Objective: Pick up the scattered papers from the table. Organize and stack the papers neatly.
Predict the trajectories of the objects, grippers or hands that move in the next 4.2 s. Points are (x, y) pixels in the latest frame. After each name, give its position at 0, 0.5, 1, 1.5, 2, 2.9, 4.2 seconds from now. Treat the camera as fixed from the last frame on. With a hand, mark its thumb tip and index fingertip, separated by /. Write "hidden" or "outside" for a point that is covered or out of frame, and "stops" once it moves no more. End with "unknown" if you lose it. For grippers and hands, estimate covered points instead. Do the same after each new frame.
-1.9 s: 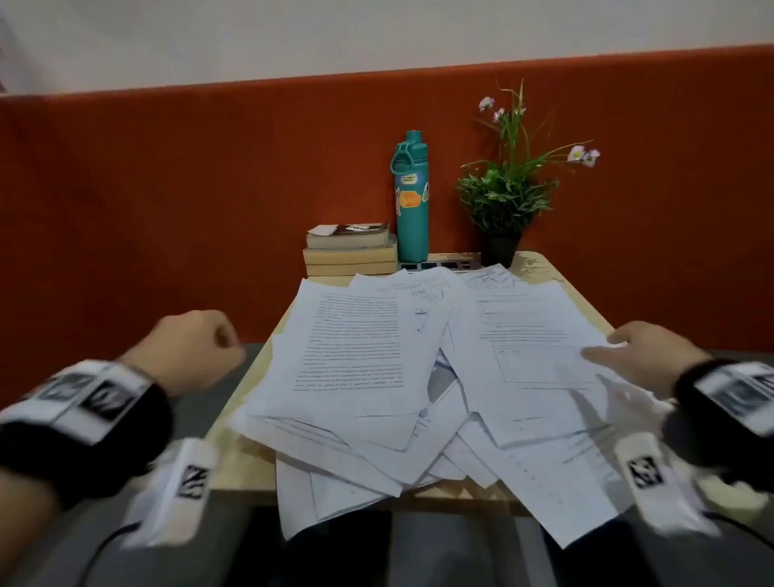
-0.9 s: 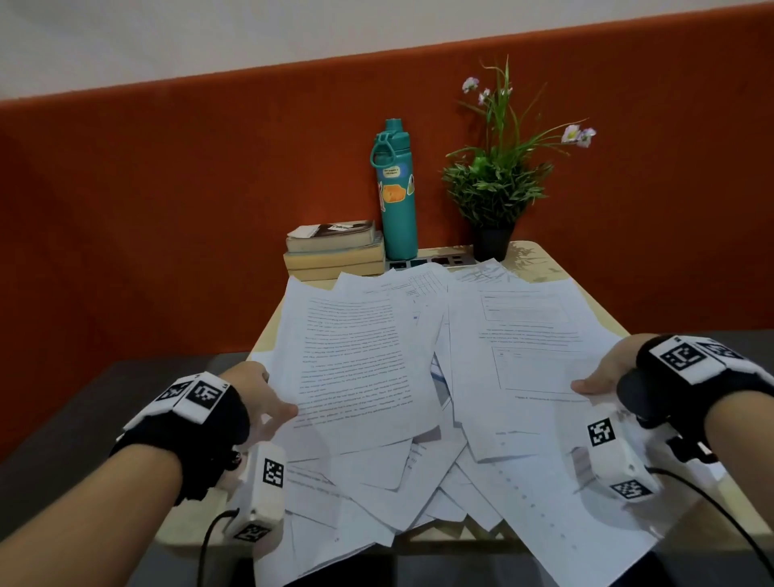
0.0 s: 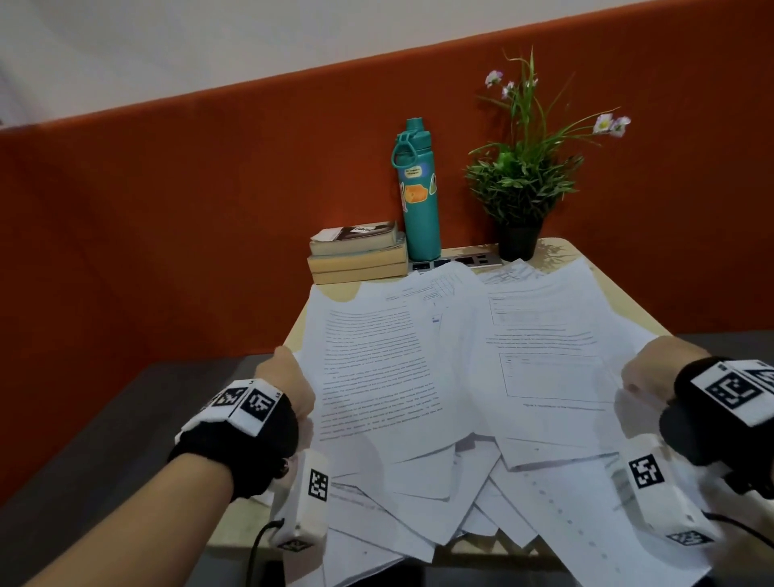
printed white paper sheets: (447, 387) (412, 357) (398, 334) (406, 351) (418, 279) (566, 302) (549, 301)
left hand: (298, 398)/(283, 364) (316, 383)/(325, 365) (321, 362)/(316, 352) (319, 387)/(326, 372) (333, 325)/(344, 311) (402, 393)/(344, 367) (244, 194)/(253, 192)
right hand: (637, 387)/(643, 382) (635, 386)/(642, 385) (578, 379)/(626, 387) (599, 386)/(633, 388) (590, 327)/(565, 302) (610, 333)/(615, 322) (603, 324)/(597, 314)

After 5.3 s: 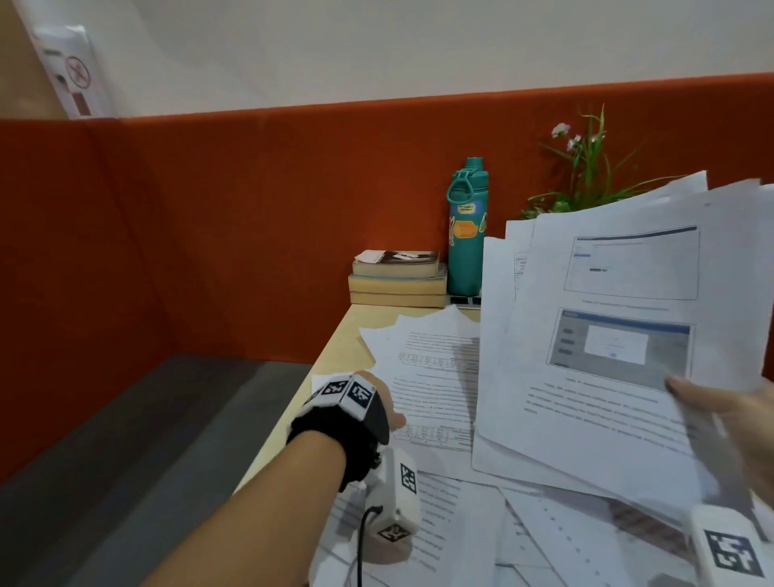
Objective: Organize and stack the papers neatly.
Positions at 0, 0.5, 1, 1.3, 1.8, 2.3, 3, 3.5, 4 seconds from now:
printed white paper sheets: hidden hidden hidden (587, 360) (528, 313) (498, 337) (376, 365) (385, 372) (395, 373)

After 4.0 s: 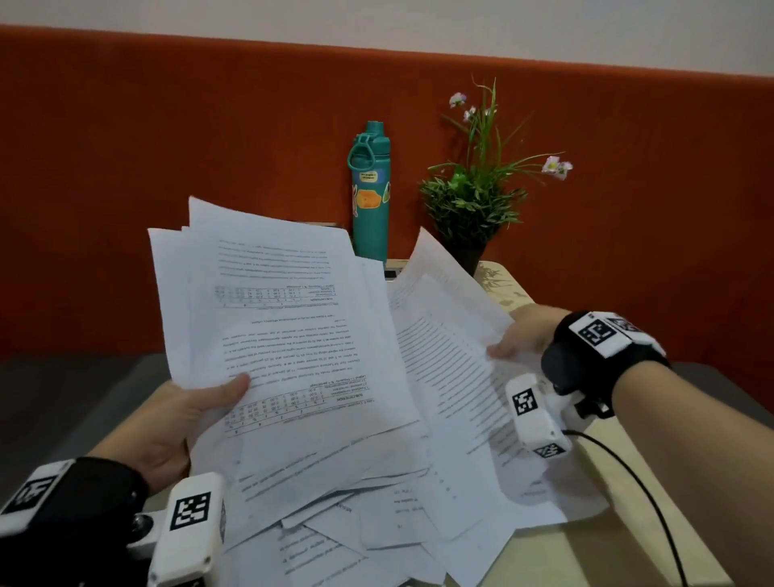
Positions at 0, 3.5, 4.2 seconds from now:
printed white paper sheets: (290, 357) (317, 363) (322, 391)
left hand: (251, 386)/(264, 370) (267, 386)/(276, 352) (266, 407)/(276, 375)
right hand: (482, 348)/(496, 343) (540, 321)/(555, 330) (483, 375)/(502, 383)

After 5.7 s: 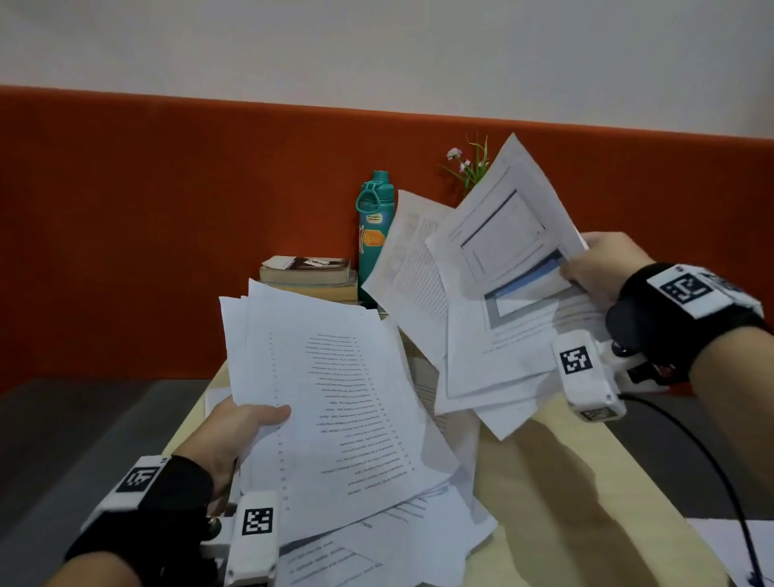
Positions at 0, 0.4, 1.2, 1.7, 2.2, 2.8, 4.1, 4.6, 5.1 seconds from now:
printed white paper sheets: (339, 405) (337, 417) (373, 330) (396, 316) (432, 327) (416, 302) (484, 325) (467, 335) (464, 338)
left hand: (287, 418)/(292, 396) (291, 397)/(296, 394) (327, 363)/(320, 329) (345, 332)/(341, 307) (274, 256)/(278, 266) (306, 287)/(315, 279) (268, 461)/(255, 465) (269, 450)/(228, 414) (287, 414)/(285, 402)
right hand: (566, 268)/(553, 252) (508, 322)/(507, 317) (419, 347)/(414, 332) (437, 350)/(432, 334) (469, 356)/(463, 334) (461, 339)/(453, 341) (518, 342)/(522, 329) (498, 344)/(508, 337) (496, 349)/(504, 342)

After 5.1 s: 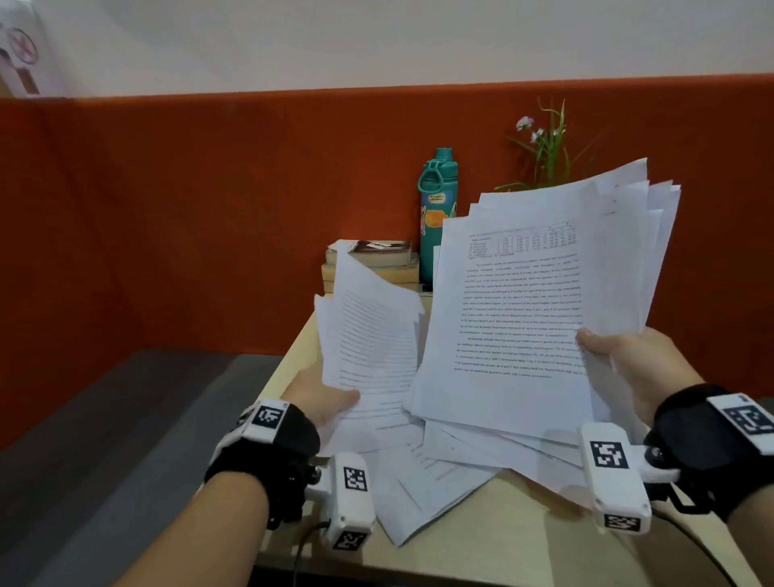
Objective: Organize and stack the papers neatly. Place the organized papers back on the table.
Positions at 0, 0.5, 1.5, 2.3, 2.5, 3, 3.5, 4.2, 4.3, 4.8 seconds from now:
printed white paper sheets: (535, 321) (529, 316) (493, 188) (488, 261) (485, 259) (482, 273) (480, 275) (497, 278) (494, 276) (441, 253)
left hand: (354, 387)/(352, 376) (334, 184)/(330, 170) (429, 224)/(383, 208) (415, 238)/(355, 157) (415, 220)/(355, 131) (413, 213)/(385, 103) (426, 184)/(416, 123) (569, 218)/(598, 126) (555, 216)/(574, 146) (364, 202)/(356, 181)
right hand: (571, 333)/(580, 326) (574, 330)/(579, 322) (555, 214)/(563, 211) (592, 212)/(669, 162) (594, 175)/(652, 136) (563, 202)/(602, 156) (549, 226)/(562, 205) (552, 221)/(550, 205) (550, 217)/(551, 201) (646, 209)/(598, 215)

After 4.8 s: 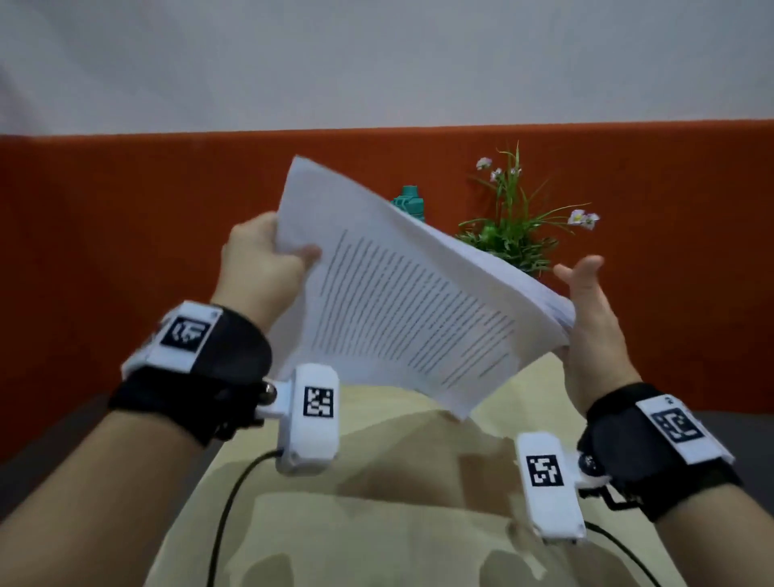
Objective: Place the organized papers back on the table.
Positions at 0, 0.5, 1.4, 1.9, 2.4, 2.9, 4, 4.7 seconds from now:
printed white paper sheets: (405, 297) (397, 351) (408, 356) (408, 351) (413, 365) (428, 301) (420, 312) (422, 302)
left hand: (327, 247)/(319, 226) (297, 312)/(298, 300) (304, 311)/(299, 264) (301, 320)/(298, 310) (309, 347)/(300, 333) (380, 251)/(369, 257) (347, 309)/(350, 294) (348, 324)/(353, 303)
right hand: (590, 257)/(553, 255) (471, 334)/(530, 279) (506, 316)/(514, 265) (510, 312)/(504, 305) (506, 327)/(503, 323) (477, 211)/(477, 171) (486, 283)/(485, 274) (465, 240)/(519, 137)

